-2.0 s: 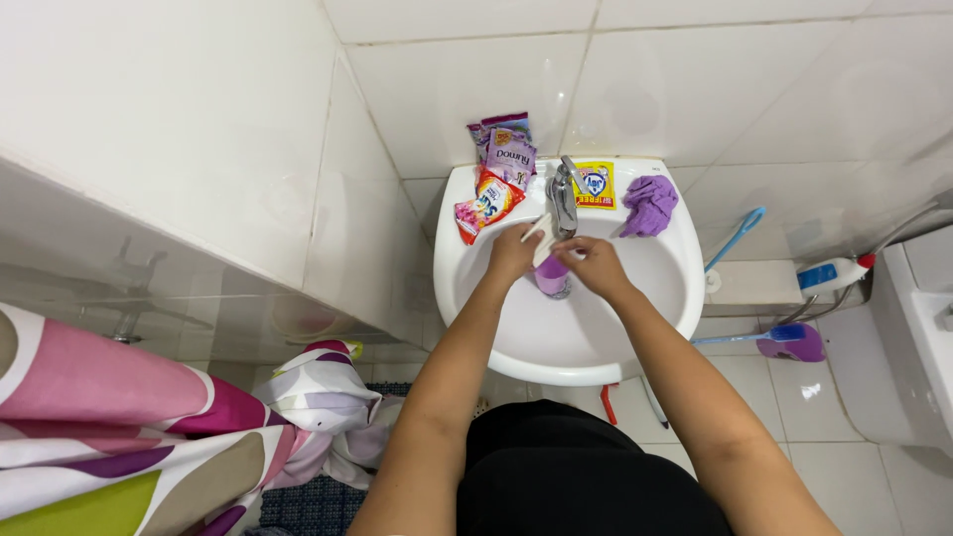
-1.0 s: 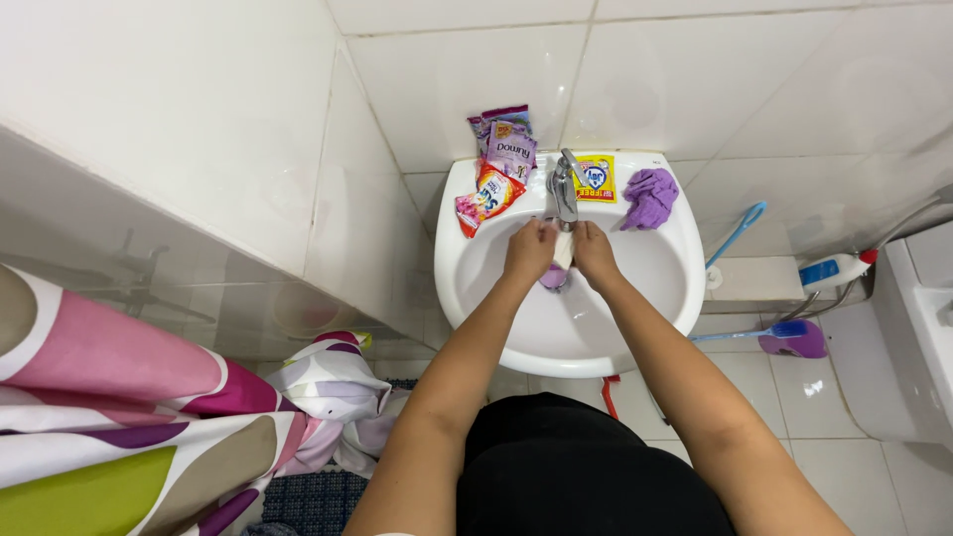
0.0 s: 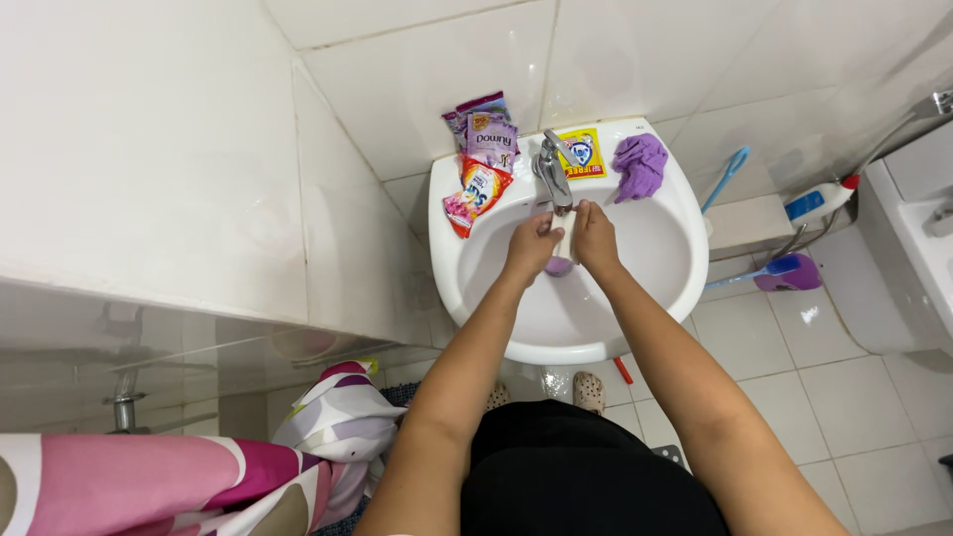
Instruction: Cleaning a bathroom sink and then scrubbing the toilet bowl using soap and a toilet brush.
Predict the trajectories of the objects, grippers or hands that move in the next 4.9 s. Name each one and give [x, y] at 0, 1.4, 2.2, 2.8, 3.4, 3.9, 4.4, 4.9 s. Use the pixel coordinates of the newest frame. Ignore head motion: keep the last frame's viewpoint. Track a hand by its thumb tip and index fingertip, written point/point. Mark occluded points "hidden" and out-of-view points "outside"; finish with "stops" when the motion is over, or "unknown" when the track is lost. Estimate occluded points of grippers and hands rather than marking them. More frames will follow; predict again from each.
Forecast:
white soap bar: [564, 234] [574, 165] [570, 136] stops
pink-purple plastic cup: [558, 265] [558, 265] [515, 243] [522, 255] [549, 265] [525, 229] [511, 219] [652, 261]
purple cloth: [639, 165] [610, 181] [606, 158] stops
chrome faucet lever: [558, 146] [558, 146] [558, 146] [558, 146] [558, 146] [522, 142] [494, 122] [467, 130]
left hand: [561, 229]/[561, 218] [578, 184]/[570, 174] [505, 241]/[510, 242] [525, 220]/[525, 214] [526, 248]/[526, 228] [539, 242]/[523, 235] [526, 232]/[510, 226] [666, 281]/[651, 267]
right hand: [581, 204]/[575, 212] [622, 184]/[615, 162] [524, 239]/[510, 229] [531, 237]/[524, 233] [515, 222]/[519, 222] [539, 160]/[542, 147] [502, 142]/[497, 138] [646, 287]/[673, 243]

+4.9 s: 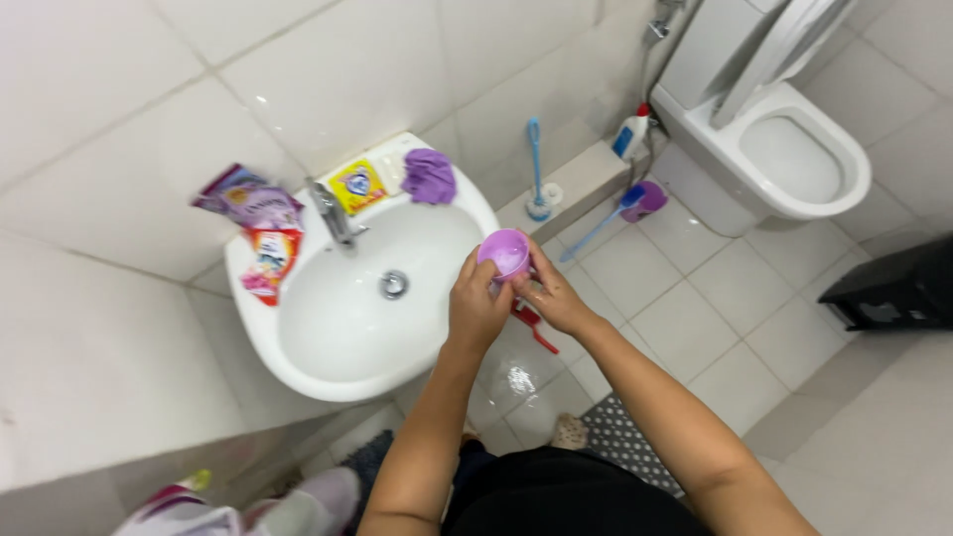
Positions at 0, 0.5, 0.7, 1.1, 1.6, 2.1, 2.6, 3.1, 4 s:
pink-purple plastic cup: [505, 256] [704, 266] [729, 265] [796, 240] [880, 168] [839, 128] [740, 121] [635, 122] [749, 138]
light blue toilet brush with round head: [536, 170] [536, 170] [536, 170] [536, 170] [536, 170] [536, 170] [536, 170] [536, 170] [615, 200]
left hand: [518, 270]/[501, 263] [696, 260]/[703, 259] [713, 241]/[713, 241] [804, 209]/[800, 205] [894, 123]/[892, 122] [829, 108]/[823, 108] [722, 103]/[717, 101] [593, 117]/[580, 126] [661, 193]/[657, 193]
right hand: [511, 280]/[520, 232] [684, 288]/[703, 251] [707, 283]/[730, 253] [774, 252]/[797, 226] [863, 179]/[880, 149] [828, 138]/[836, 113] [735, 132]/[736, 108] [633, 133]/[631, 110] [736, 146]/[746, 130]

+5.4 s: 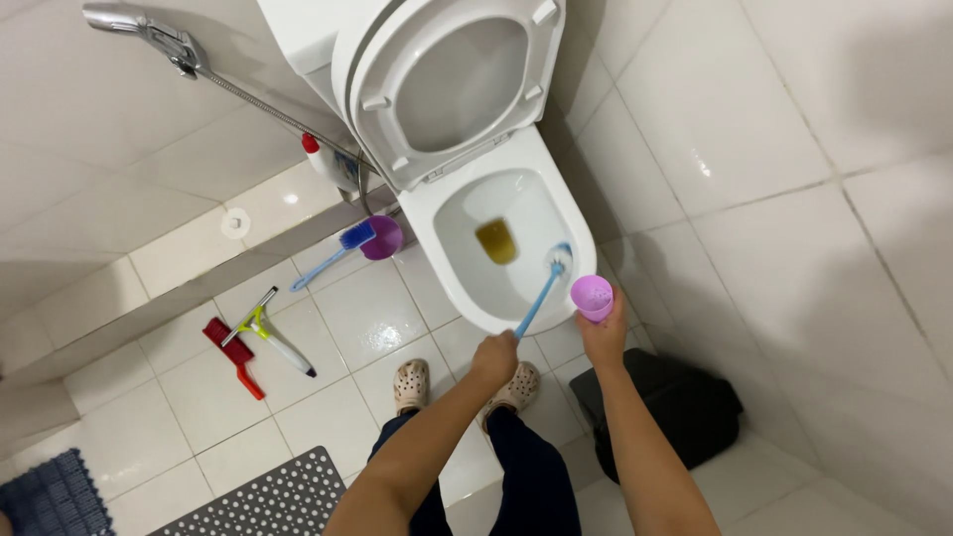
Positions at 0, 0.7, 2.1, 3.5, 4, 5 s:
pink-purple plastic cup: [593, 298] [581, 233] [574, 158] [450, 267] [490, 333] [611, 293]
light blue toilet brush with round head: [538, 302] [544, 270] [501, 207] [398, 277] [411, 326] [533, 279]
left hand: [514, 341]/[510, 343] [546, 300]/[548, 313] [470, 251]/[471, 229] [316, 348]/[333, 317] [322, 403]/[345, 371] [488, 346]/[500, 313]
right hand: [577, 307]/[603, 283] [572, 254]/[597, 214] [568, 183]/[587, 140] [431, 285]/[463, 251] [465, 345]/[501, 318] [589, 305]/[616, 281]

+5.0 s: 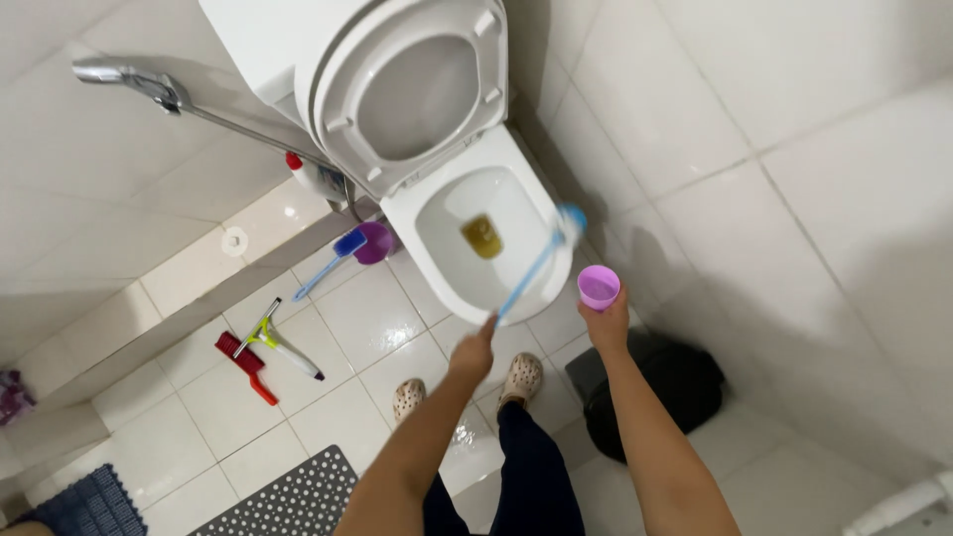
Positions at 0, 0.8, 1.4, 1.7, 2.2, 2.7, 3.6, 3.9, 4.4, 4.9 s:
pink-purple plastic cup: [599, 287] [556, 261] [530, 235] [509, 218] [486, 223] [524, 306] [567, 273] [577, 266] [560, 264] [553, 258]
light blue toilet brush with round head: [529, 275] [518, 304] [504, 255] [456, 276] [456, 266] [476, 324] [509, 253] [520, 311] [505, 295] [491, 270]
left hand: [482, 343]/[493, 311] [499, 352]/[497, 344] [495, 297]/[499, 297] [464, 316]/[475, 315] [458, 301]/[455, 293] [445, 353]/[453, 346] [507, 291]/[505, 280] [515, 357]/[513, 337] [492, 333]/[490, 320] [507, 295]/[508, 297]
right hand: [578, 300]/[603, 275] [541, 277]/[557, 249] [533, 254]/[540, 216] [519, 239]/[513, 198] [500, 240]/[488, 203] [541, 317]/[527, 289] [551, 287]/[577, 258] [561, 280]/[580, 252] [549, 281]/[565, 252] [536, 274]/[562, 246]

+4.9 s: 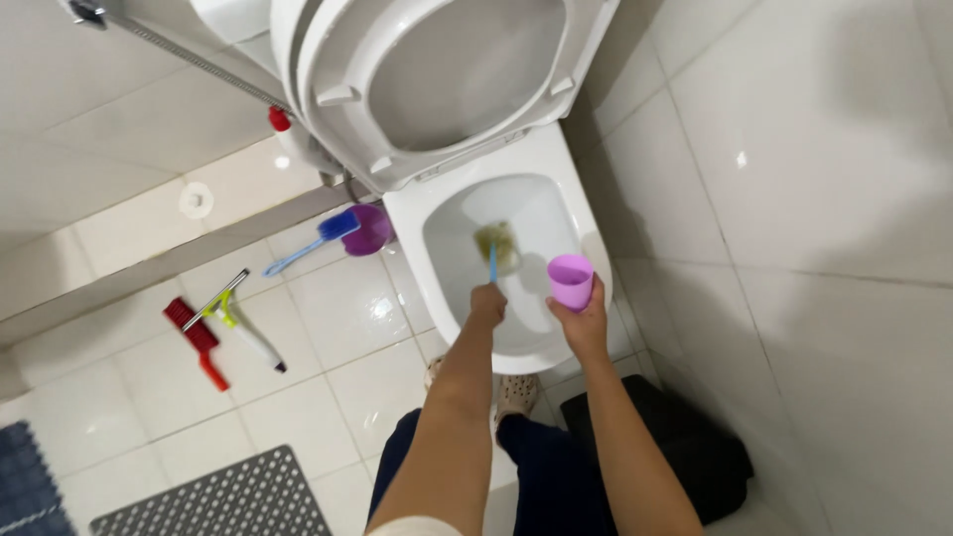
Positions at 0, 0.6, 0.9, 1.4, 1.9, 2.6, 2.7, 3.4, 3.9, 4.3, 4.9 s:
pink-purple plastic cup: [572, 281] [580, 288] [568, 277] [579, 276] [567, 263] [550, 252] [545, 251] [560, 259] [552, 258] [556, 253] [562, 249]
light blue toilet brush with round head: [493, 266] [485, 268] [485, 247] [486, 262] [495, 238] [485, 270] [475, 283] [485, 252] [506, 244] [509, 247] [447, 238]
left hand: [507, 299]/[508, 300] [476, 300]/[469, 302] [491, 273]/[488, 272] [478, 283]/[487, 277] [473, 264]/[475, 261] [475, 310]/[473, 308] [457, 331]/[453, 309] [481, 282]/[478, 281] [499, 281]/[510, 286] [510, 289]/[517, 300] [451, 278]/[462, 273]
right hand: [549, 298]/[584, 267] [555, 304]/[588, 277] [545, 294]/[579, 265] [555, 295]/[586, 265] [544, 281]/[577, 251] [525, 271]/[558, 244] [520, 267]/[553, 239] [533, 274]/[567, 247] [526, 274]/[561, 247] [530, 270]/[565, 241] [534, 266]/[571, 237]

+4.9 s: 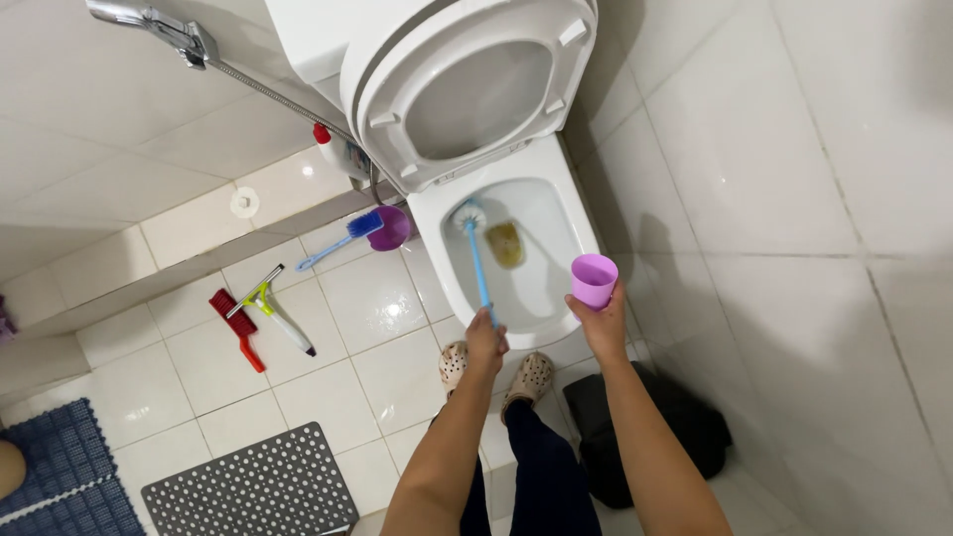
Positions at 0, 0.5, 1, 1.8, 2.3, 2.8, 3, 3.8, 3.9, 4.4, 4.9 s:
pink-purple plastic cup: [594, 280] [593, 277] [583, 276] [586, 285] [575, 282] [581, 289] [575, 286] [585, 303] [584, 300] [570, 284] [578, 286]
light blue toilet brush with round head: [479, 270] [507, 247] [493, 272] [501, 282] [511, 266] [497, 265] [535, 266] [496, 255] [495, 255] [492, 264] [489, 249]
left hand: [483, 307]/[494, 302] [498, 285]/[504, 288] [478, 296]/[476, 297] [498, 308]/[505, 304] [515, 304]/[517, 299] [526, 279]/[533, 281] [524, 293]/[533, 293] [492, 286]/[484, 287] [494, 286]/[485, 286] [492, 290]/[487, 296] [499, 276]/[488, 274]
right hand: [567, 297]/[602, 268] [567, 293]/[600, 266] [559, 292]/[587, 267] [561, 300]/[591, 273] [552, 298]/[580, 272] [555, 303]/[583, 280] [549, 301]/[575, 279] [560, 315]/[587, 294] [559, 312]/[586, 291] [547, 296]/[571, 276] [555, 299]/[579, 279]

